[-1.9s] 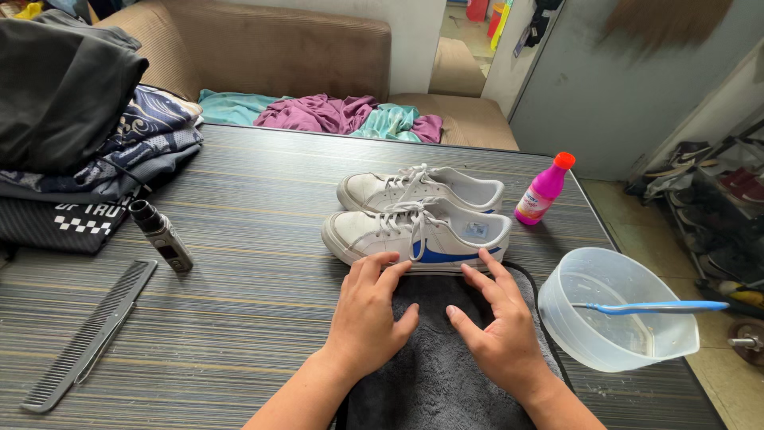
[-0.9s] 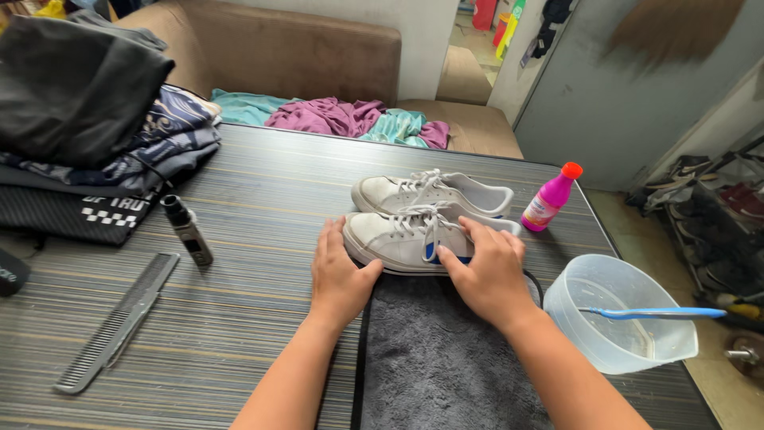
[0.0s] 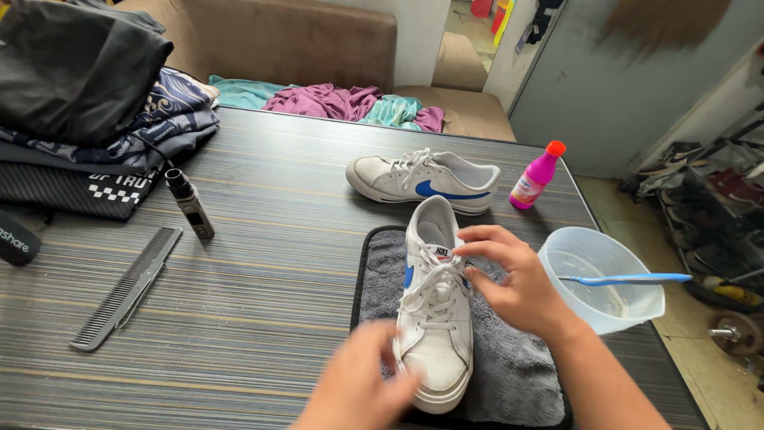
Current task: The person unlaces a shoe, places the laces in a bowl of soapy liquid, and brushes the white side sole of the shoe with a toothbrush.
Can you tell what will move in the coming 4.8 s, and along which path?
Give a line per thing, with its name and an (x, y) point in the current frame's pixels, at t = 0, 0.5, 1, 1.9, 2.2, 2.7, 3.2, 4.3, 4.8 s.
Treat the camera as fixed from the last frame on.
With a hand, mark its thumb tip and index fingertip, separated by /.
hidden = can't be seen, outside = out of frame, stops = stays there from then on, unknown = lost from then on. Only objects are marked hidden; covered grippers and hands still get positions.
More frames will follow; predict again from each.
white shoelace: (434, 287) (438, 282) (434, 264) (460, 250) (445, 267) (436, 279) (436, 278) (441, 283) (445, 289)
left hand: (421, 380)/(402, 331) (420, 263)/(418, 261) (446, 197)/(454, 178) (433, 267)/(431, 259) (453, 265)/(442, 260) (423, 267)/(428, 258) (424, 255)/(423, 249) (419, 251)/(425, 246) (421, 249)/(426, 246)
right hand: (467, 273)/(457, 253) (470, 275)/(466, 267) (450, 250)/(447, 239) (676, 199)/(650, 215) (463, 284)/(461, 255) (450, 273)/(446, 262) (461, 260)/(455, 256) (448, 296)/(469, 303) (474, 334)/(469, 335)

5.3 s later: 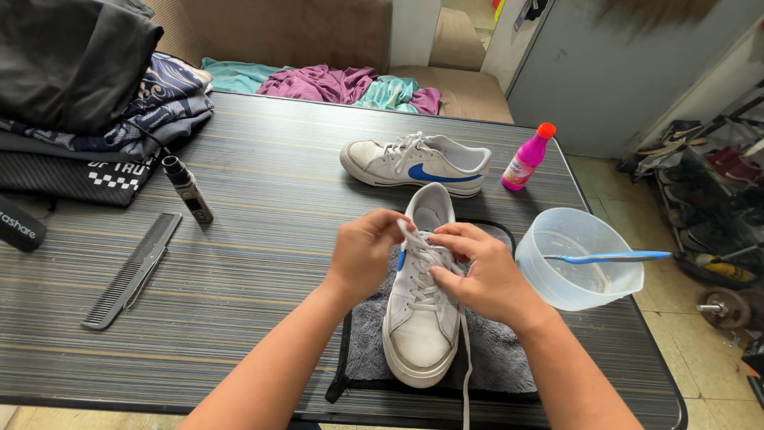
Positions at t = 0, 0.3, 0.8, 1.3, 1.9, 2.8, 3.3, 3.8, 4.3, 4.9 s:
white shoelace: (421, 256) (415, 250) (433, 277) (443, 268) (452, 252) (453, 245) (440, 236) (423, 273) (420, 267) (424, 272)
left hand: (401, 226)/(409, 223) (365, 196)/(373, 189) (433, 253)/(443, 243) (442, 242)/(438, 243) (443, 242)/(440, 240) (442, 232)/(441, 235) (437, 231)/(435, 235) (412, 217)/(419, 190) (417, 240)/(431, 220) (419, 241)/(427, 228)
right hand: (432, 274)/(429, 240) (428, 275)/(427, 236) (457, 252)/(457, 252) (464, 228)/(456, 232) (490, 208)/(489, 194) (491, 123)/(525, 135) (507, 154)/(531, 144) (428, 269)/(432, 260) (422, 271)/(430, 259) (438, 270)/(437, 269)

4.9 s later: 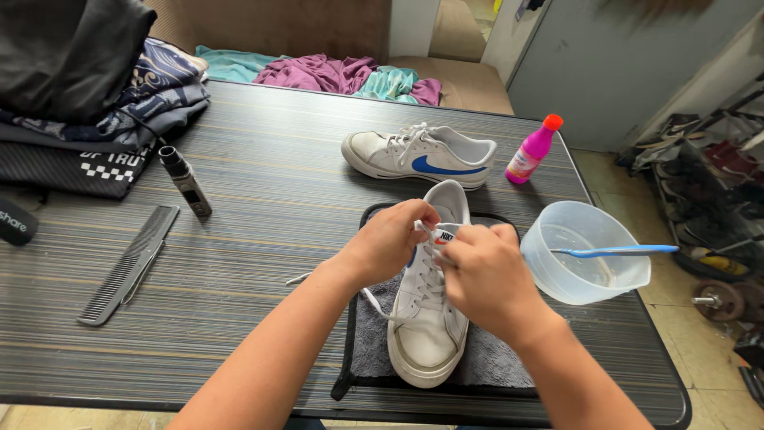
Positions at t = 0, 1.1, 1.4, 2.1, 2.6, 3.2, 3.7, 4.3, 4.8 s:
white sneaker with blue swoosh: (430, 287) (433, 270) stops
white shoelace: (429, 268) (435, 259) (460, 262) (455, 275) (471, 272) (457, 272) (459, 274) (459, 273) (460, 264)
left hand: (423, 236)/(431, 222) (419, 248)/(419, 244) (419, 248)/(420, 243) (419, 251)/(420, 245) (421, 252)/(421, 246) (424, 260)/(422, 250) (425, 263)/(426, 250) (425, 257)/(423, 247) (422, 252)/(422, 247)
right hand: (443, 265)/(442, 264) (432, 271)/(434, 250) (570, 224)/(574, 221) (453, 286)/(455, 273) (498, 245)/(501, 223) (457, 275)/(458, 270) (458, 246)/(458, 252) (465, 253)/(474, 262) (486, 253)/(491, 254)

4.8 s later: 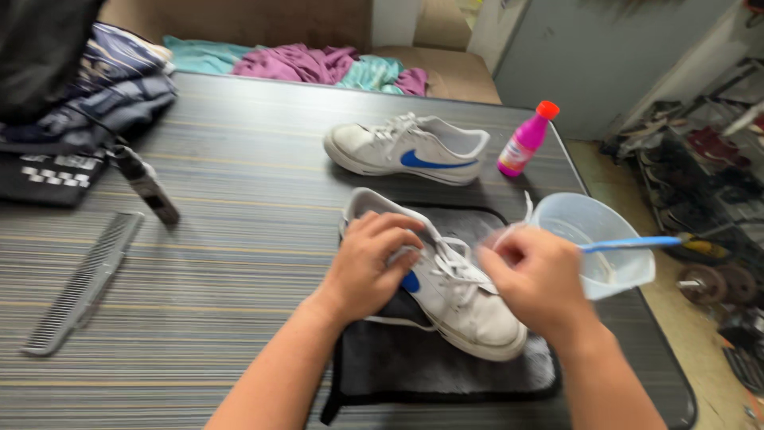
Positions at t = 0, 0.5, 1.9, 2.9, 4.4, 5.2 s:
white sneaker with blue swoosh: (432, 276) (440, 277) (453, 285) (453, 285) (446, 288) (443, 294)
white shoelace: (458, 268) (459, 277) (469, 313) (440, 199) (439, 243) (459, 255)
left hand: (418, 257)/(417, 251) (420, 257)/(428, 248) (373, 337)/(382, 326) outside (456, 270)/(443, 275) (477, 209)/(475, 212)
right hand: (487, 255)/(492, 255) (520, 287)/(526, 272) (503, 310)/(484, 294) (407, 254)/(391, 239) (443, 305)/(454, 292) (438, 281)/(440, 281)

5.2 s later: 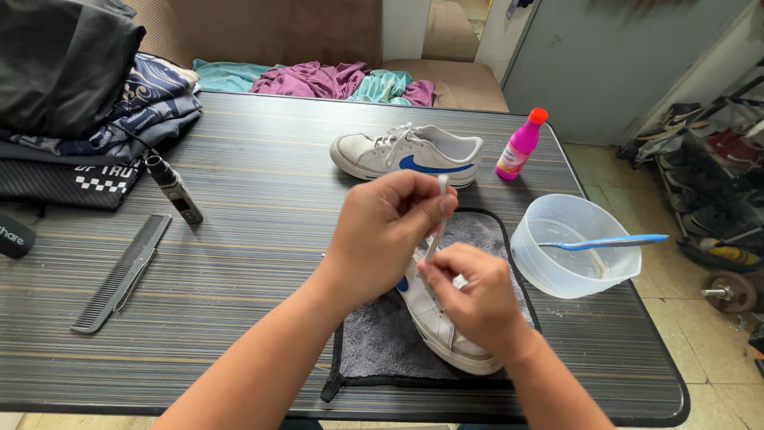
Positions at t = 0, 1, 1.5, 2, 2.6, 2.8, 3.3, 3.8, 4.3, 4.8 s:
white shoelace: (434, 242) (388, 237) (438, 281) (439, 276) (449, 283) (458, 276) (458, 258) (462, 250) (409, 251) (442, 272)
left hand: (449, 201)/(449, 204) (248, 139)/(261, 134) (431, 260)/(450, 252) (429, 254)/(433, 255) (455, 270)/(457, 266) (461, 257)/(468, 234) (477, 213)/(492, 202) (464, 202)/(472, 195) (336, 138)/(342, 127) (429, 283)/(439, 275)
right hand: (424, 270)/(427, 271) (463, 244)/(461, 243) (442, 269)/(453, 279) (448, 269)/(458, 275) (456, 269)/(456, 266) (469, 249)/(461, 241) (452, 255)/(453, 249) (502, 214)/(500, 194) (480, 266)/(472, 257) (448, 292)/(453, 288)

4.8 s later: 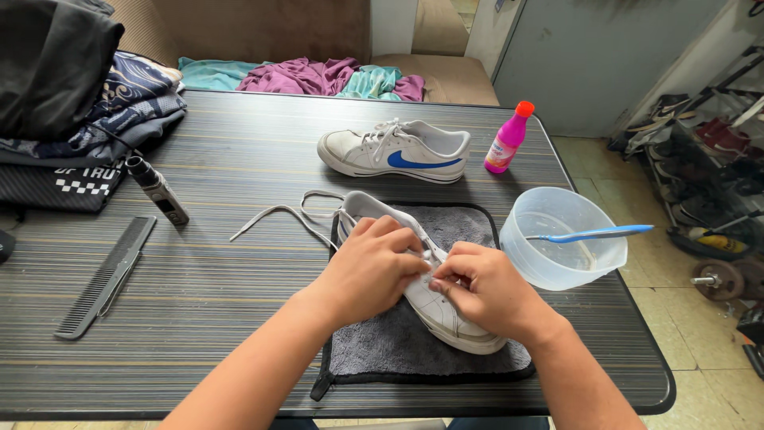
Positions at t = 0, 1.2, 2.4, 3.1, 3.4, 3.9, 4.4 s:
white sneaker with blue swoosh: (424, 275) (418, 279) (416, 278) (407, 291) stops
white shoelace: (427, 269) (434, 270) (433, 252) (412, 284) (421, 292) stops
left hand: (414, 281)/(424, 272) (456, 252)/(447, 246) (421, 252)/(427, 255) (409, 288)/(418, 278) (401, 288)/(409, 285) (408, 266)/(416, 264) (403, 264)/(412, 259)
right hand: (435, 289)/(440, 284) (428, 281)/(432, 281) (472, 224)/(457, 219) (423, 302)/(418, 295) (440, 270)/(436, 269) (426, 293)/(433, 296) (435, 288)/(438, 294)

